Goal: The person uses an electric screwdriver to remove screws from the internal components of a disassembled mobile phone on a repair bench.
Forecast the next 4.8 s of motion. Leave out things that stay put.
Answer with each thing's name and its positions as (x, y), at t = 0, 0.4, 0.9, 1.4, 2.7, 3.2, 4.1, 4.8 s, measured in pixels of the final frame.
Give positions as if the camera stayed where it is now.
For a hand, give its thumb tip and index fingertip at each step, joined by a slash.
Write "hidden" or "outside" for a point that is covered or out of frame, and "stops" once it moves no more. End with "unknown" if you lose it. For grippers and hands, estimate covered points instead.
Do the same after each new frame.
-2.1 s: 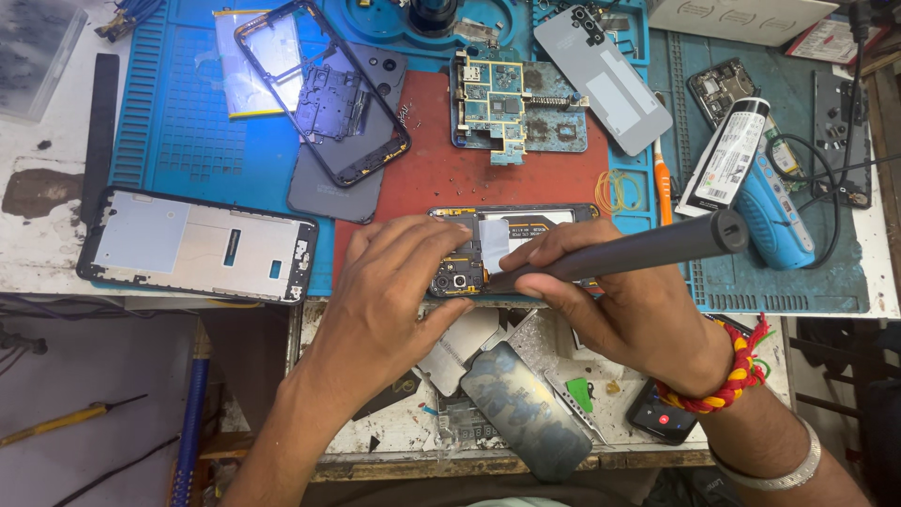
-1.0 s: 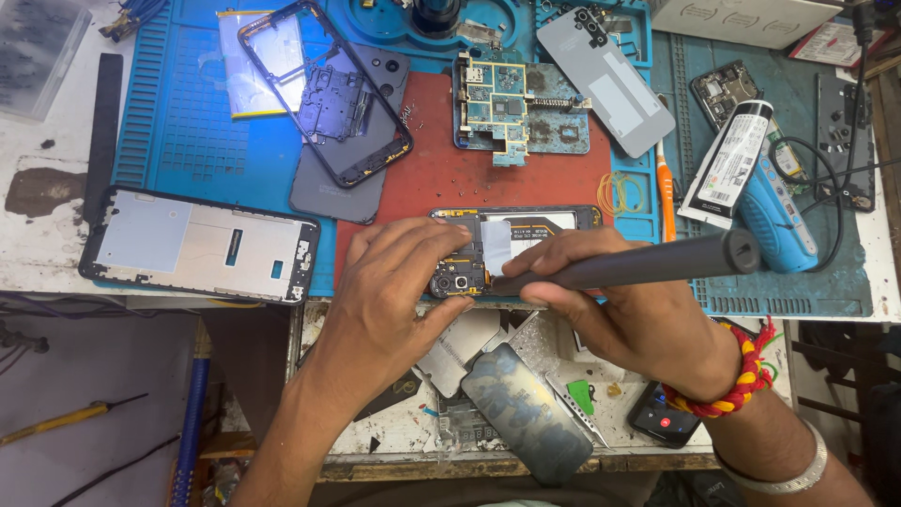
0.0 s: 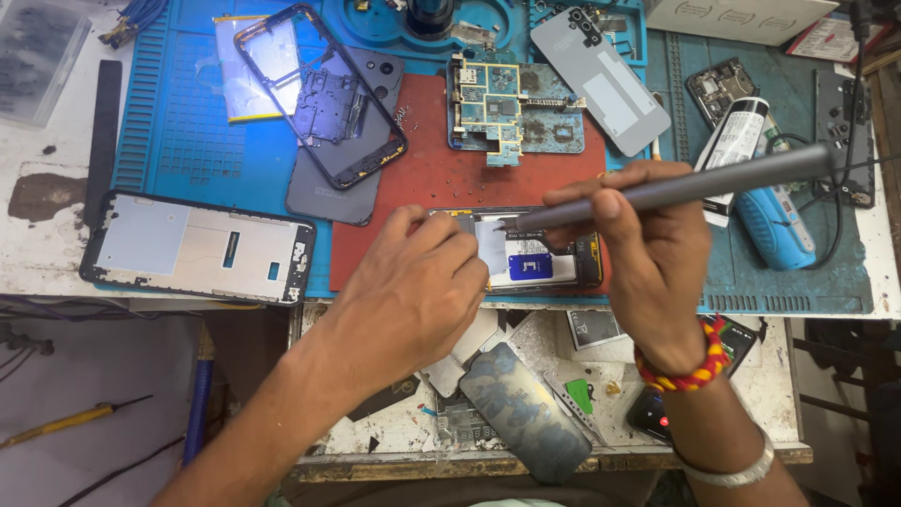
dark grey electric screwdriver: (667, 192) (633, 184) (655, 199) (579, 243) (474, 211) (500, 216) (522, 212) (555, 200)
left hand: (477, 288)/(469, 282) (464, 286)/(464, 284) (444, 194)/(437, 189) (405, 196)/(409, 180) (356, 259)/(346, 218) (394, 211)/(389, 189) (403, 281)/(402, 270) (404, 283)/(403, 272)
right hand: (607, 195)/(614, 180) (571, 186)/(585, 170) (615, 196)/(615, 184) (513, 255)/(530, 230) (415, 275)/(427, 250) (429, 274)/(438, 246) (445, 258)/(455, 233) (485, 230)/(485, 209)

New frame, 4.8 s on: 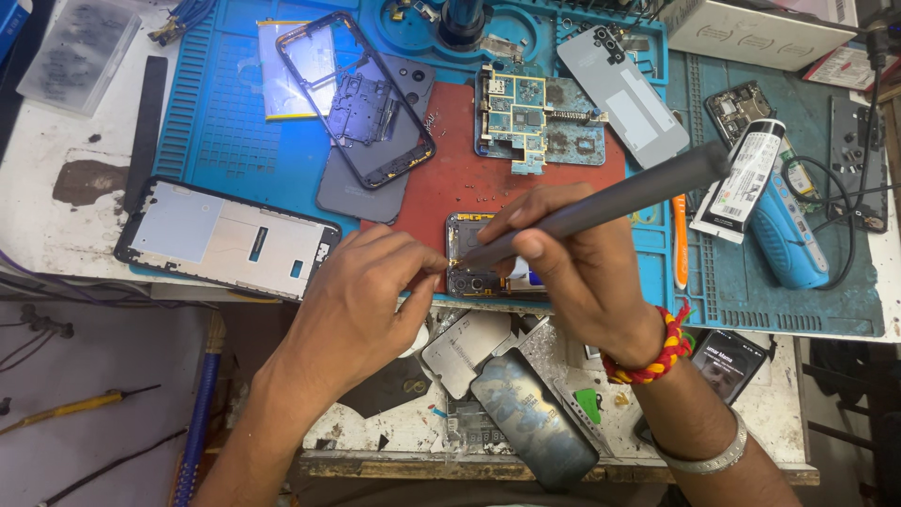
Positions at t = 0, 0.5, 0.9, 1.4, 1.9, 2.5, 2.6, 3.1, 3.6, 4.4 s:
dark grey electric screwdriver: (594, 211) (592, 184) (577, 182) (540, 143) (548, 145) (546, 145) (546, 146) (540, 151) (544, 158) (553, 169)
left hand: (435, 284)/(434, 274) (454, 277)/(441, 272) (437, 272)/(441, 268) (438, 272)/(433, 272) (451, 275)/(435, 264) (441, 272)/(437, 279) (439, 275)/(439, 278) (426, 278)/(434, 267) (429, 277)/(437, 272) (450, 221)/(441, 206)
right hand: (523, 237)/(523, 217) (522, 201)/(523, 187) (503, 204)/(508, 194) (478, 198)/(494, 204) (482, 200)/(498, 200) (479, 199)/(487, 202) (478, 202)/(485, 206) (474, 204)/(485, 205) (477, 208)/(486, 209) (485, 214)/(493, 203)

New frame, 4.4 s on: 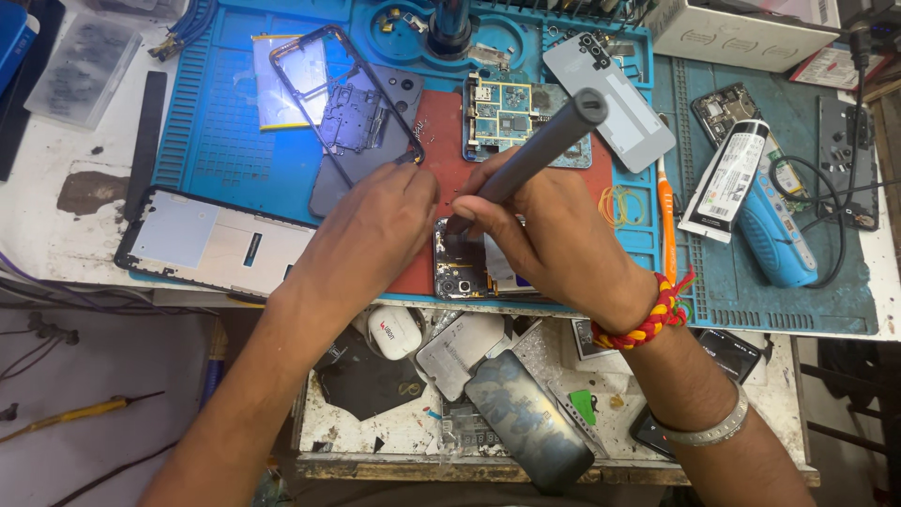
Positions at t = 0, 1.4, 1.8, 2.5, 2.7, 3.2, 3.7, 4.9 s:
dark grey electric screwdriver: (525, 163) (607, 143) (604, 151) (563, 171) (565, 156) (569, 157) (568, 156) (675, 137)
left hand: (433, 219)/(423, 204) (446, 237)/(432, 231) (433, 234)/(434, 228) (435, 227)/(430, 218) (434, 227)/(429, 220) (441, 224)/(425, 221) (444, 226)/(423, 222) (475, 221)/(464, 217)
right hand: (461, 208)/(470, 198) (536, 169)/(529, 168) (536, 174)/(532, 175) (495, 208)/(507, 199) (498, 198)/(511, 190) (497, 199)/(508, 191) (497, 198)/(507, 191) (616, 152)/(601, 145)

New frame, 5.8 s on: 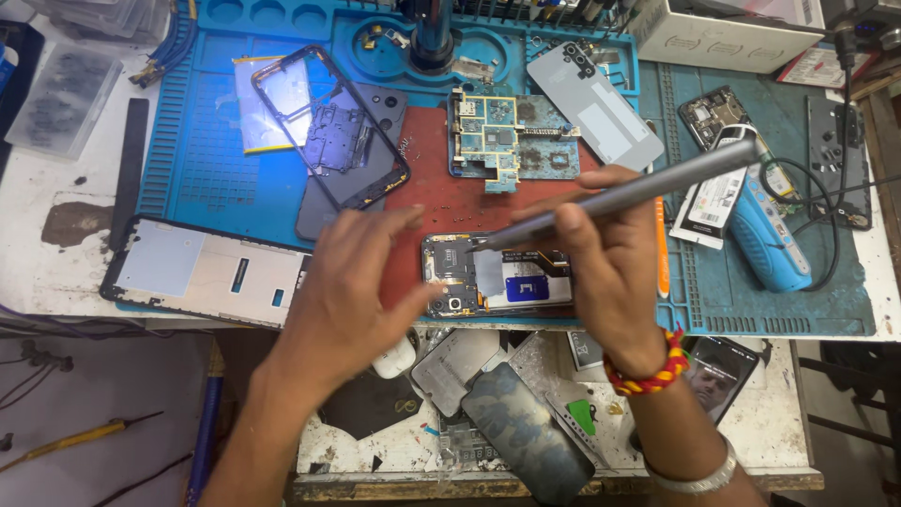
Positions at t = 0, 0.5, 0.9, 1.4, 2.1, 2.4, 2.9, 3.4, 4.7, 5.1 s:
dark grey electric screwdriver: (619, 197) (558, 192) (552, 190) (459, 173) (499, 167) (507, 167) (512, 170) (527, 173) (639, 203) (636, 207)
left hand: (435, 291)/(410, 214) (457, 341)/(410, 221) (461, 341)/(409, 219) (455, 337)/(408, 222) (420, 269)/(419, 244) (428, 267)/(425, 254) (428, 268)/(425, 253) (430, 267)/(425, 251) (432, 247)/(417, 237) (429, 246)/(413, 239)
right hand: (568, 212)/(580, 182) (498, 215)/(513, 185) (491, 216)/(501, 190) (429, 231)/(448, 200) (445, 221)/(453, 206) (449, 222)/(457, 207) (452, 220)/(456, 210) (466, 216)/(464, 202) (599, 215)/(582, 207) (591, 215)/(582, 205)

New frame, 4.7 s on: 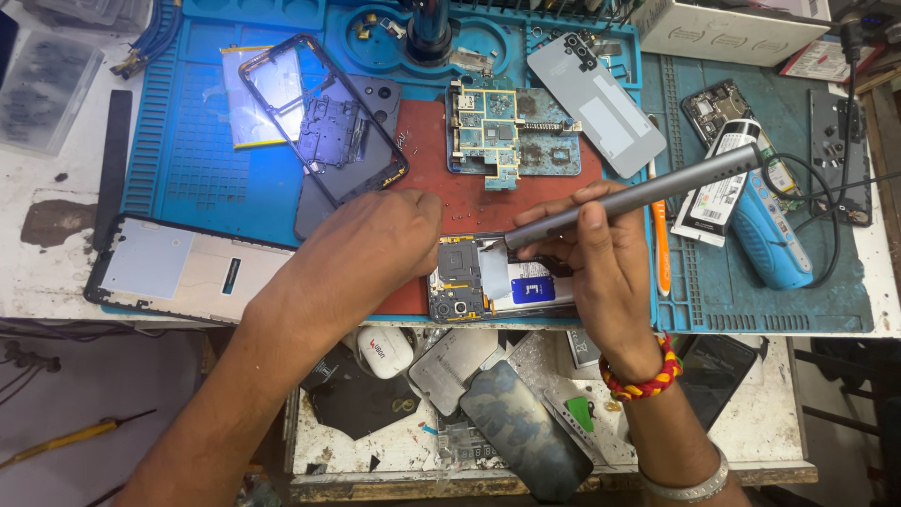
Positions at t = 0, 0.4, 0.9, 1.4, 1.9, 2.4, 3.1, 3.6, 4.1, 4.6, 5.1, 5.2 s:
dark grey electric screwdriver: (633, 197) (630, 201) (613, 214) (619, 200) (605, 204) (603, 201) (582, 208) (559, 211) (526, 204) (575, 186) (612, 192) (607, 194)
left hand: (425, 244)/(409, 234) (421, 243)/(406, 236) (428, 228)/(411, 219) (438, 206)/(431, 195) (436, 264)/(422, 258) (424, 266)/(423, 259) (417, 275)/(423, 250) (418, 273)/(419, 251) (423, 276)/(419, 251) (424, 275)/(420, 252) (433, 263)/(414, 260) (429, 257)/(414, 262)
right hand: (593, 209)/(575, 201) (585, 210)/(576, 200) (523, 242)/(560, 211) (576, 212)/(565, 202) (559, 213)/(550, 202) (561, 213)/(551, 200) (528, 225)/(535, 202) (488, 245)/(492, 228) (460, 246)/(474, 213) (514, 214)/(515, 197) (580, 201)/(568, 187) (578, 204)/(568, 190)

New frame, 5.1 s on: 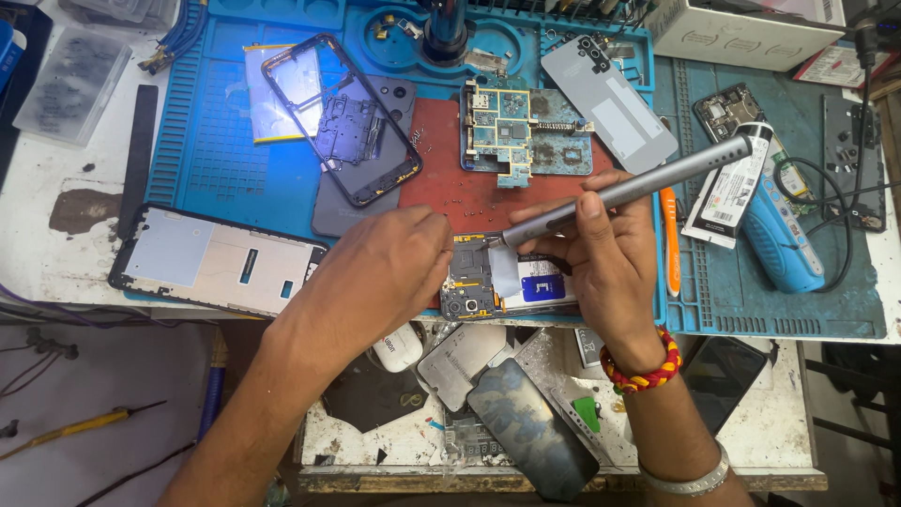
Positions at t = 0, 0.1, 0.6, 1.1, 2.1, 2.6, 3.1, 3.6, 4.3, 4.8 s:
dark grey electric screwdriver: (628, 190) (623, 191) (618, 192) (614, 192) (587, 259) (570, 277) (495, 299) (515, 306) (533, 303) (544, 296)
left hand: (446, 257)/(427, 254) (442, 250)/(427, 255) (447, 245)/(430, 242) (457, 261)/(438, 250) (453, 347)/(434, 241) (457, 332)/(429, 233) stops
right hand: (595, 198)/(583, 184) (594, 201)/(583, 186) (584, 202)/(576, 189) (580, 202)/(574, 189) (520, 286)/(534, 256) (495, 303)/(510, 268) (441, 339)/(450, 313) (445, 343)/(458, 323) (458, 332)/(454, 308) (467, 330)/(462, 303)

